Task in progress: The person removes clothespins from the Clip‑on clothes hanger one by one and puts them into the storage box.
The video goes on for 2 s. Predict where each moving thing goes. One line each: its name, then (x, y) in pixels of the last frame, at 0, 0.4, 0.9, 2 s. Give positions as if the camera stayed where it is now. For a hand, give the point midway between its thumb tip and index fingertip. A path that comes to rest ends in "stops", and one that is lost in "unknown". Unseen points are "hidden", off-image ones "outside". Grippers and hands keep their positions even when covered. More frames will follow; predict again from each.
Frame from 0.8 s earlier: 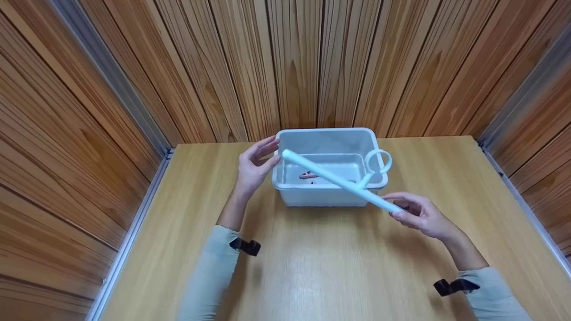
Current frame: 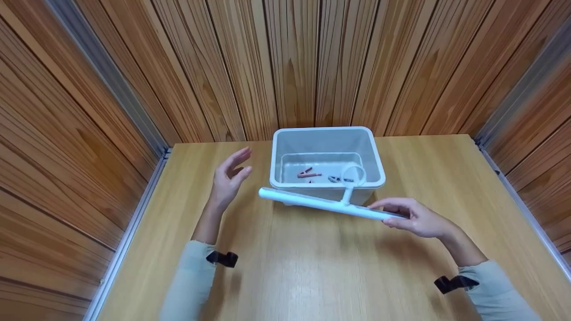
light blue clip-on clothes hanger: (339, 206) (332, 222) (324, 238) (322, 244)
left hand: (254, 159) (252, 168) (250, 178) (247, 190)
right hand: (382, 216) (374, 228) (363, 241) (361, 244)

